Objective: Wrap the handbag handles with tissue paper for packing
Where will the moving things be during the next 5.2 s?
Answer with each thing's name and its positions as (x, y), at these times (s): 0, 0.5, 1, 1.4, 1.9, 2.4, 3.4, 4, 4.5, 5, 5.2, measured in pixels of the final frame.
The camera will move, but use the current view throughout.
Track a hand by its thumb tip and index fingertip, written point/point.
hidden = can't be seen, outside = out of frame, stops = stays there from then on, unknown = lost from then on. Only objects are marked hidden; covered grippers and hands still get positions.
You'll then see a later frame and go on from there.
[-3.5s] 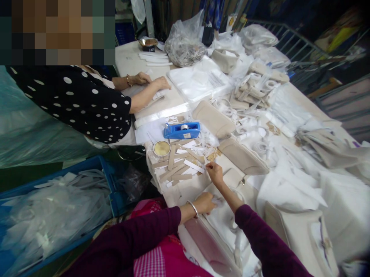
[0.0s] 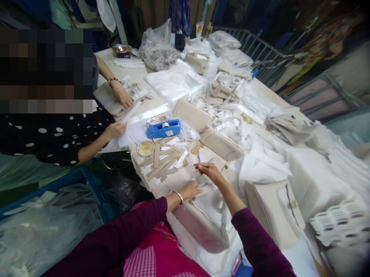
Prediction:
beige handbag with open flap: (202, 215) (203, 214) (202, 215) (202, 216) (201, 215) (202, 214) (209, 216) stops
brown cardboard strip: hidden (188, 170) (187, 171) (187, 170) (187, 170) (192, 160) (209, 199) (204, 200) (203, 197) (201, 196) (200, 194)
right hand: (198, 166)/(194, 165) (191, 168)/(187, 161) (188, 167)/(185, 162) (188, 168)/(185, 162) (188, 168)/(185, 163) (199, 160)/(200, 159) (212, 206)/(215, 203) (209, 196)/(207, 199) (208, 192)/(206, 194) (201, 192)/(203, 190) (202, 193)/(202, 190)

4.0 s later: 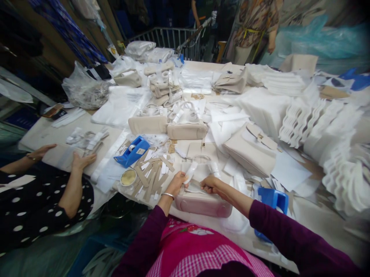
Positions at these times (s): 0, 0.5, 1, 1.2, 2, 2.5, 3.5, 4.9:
brown cardboard strip: (195, 184) (194, 182) (190, 183) (188, 182) (185, 174) (184, 171) hidden hidden
right hand: (198, 178)/(198, 181) (195, 176)/(195, 178) (190, 180)/(190, 178) (191, 180)/(189, 177) (189, 171)/(188, 174) (188, 174)/(183, 171) (192, 175)/(183, 175) (290, 257)/(287, 257)

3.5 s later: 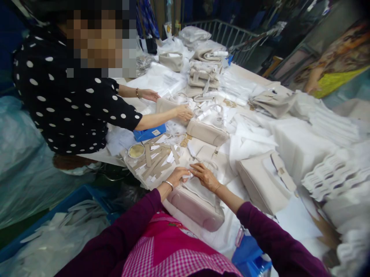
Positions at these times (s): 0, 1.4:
right hand: (198, 175)/(189, 172) outside

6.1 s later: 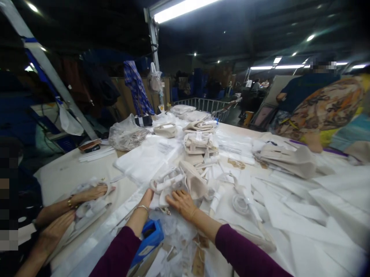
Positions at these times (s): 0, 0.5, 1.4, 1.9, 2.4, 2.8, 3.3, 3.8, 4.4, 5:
left hand: (155, 181)/(159, 180) (162, 208)/(158, 197) outside outside unknown
right hand: (173, 198)/(168, 194) outside unknown

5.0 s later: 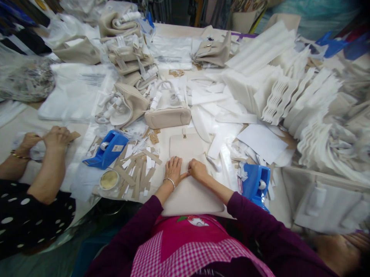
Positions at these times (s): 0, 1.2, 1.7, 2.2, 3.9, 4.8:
white tissue paper sheet: (262, 142) (262, 142) (262, 142) (262, 142) (266, 143) (193, 175)

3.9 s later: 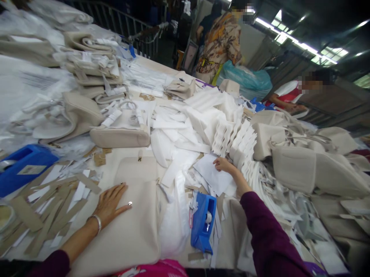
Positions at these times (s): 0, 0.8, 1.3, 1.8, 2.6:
white tissue paper sheet: (214, 174) (129, 215) (121, 218) (120, 213) (119, 210)
left hand: (129, 205)/(128, 188) (126, 210)/(126, 195) (116, 198)/(119, 185) (118, 183)/(121, 183) unknown
right hand: (217, 169)/(213, 165) (134, 205)/(125, 207) (125, 208)/(118, 211) (115, 218)/(110, 205) (114, 217)/(109, 204)

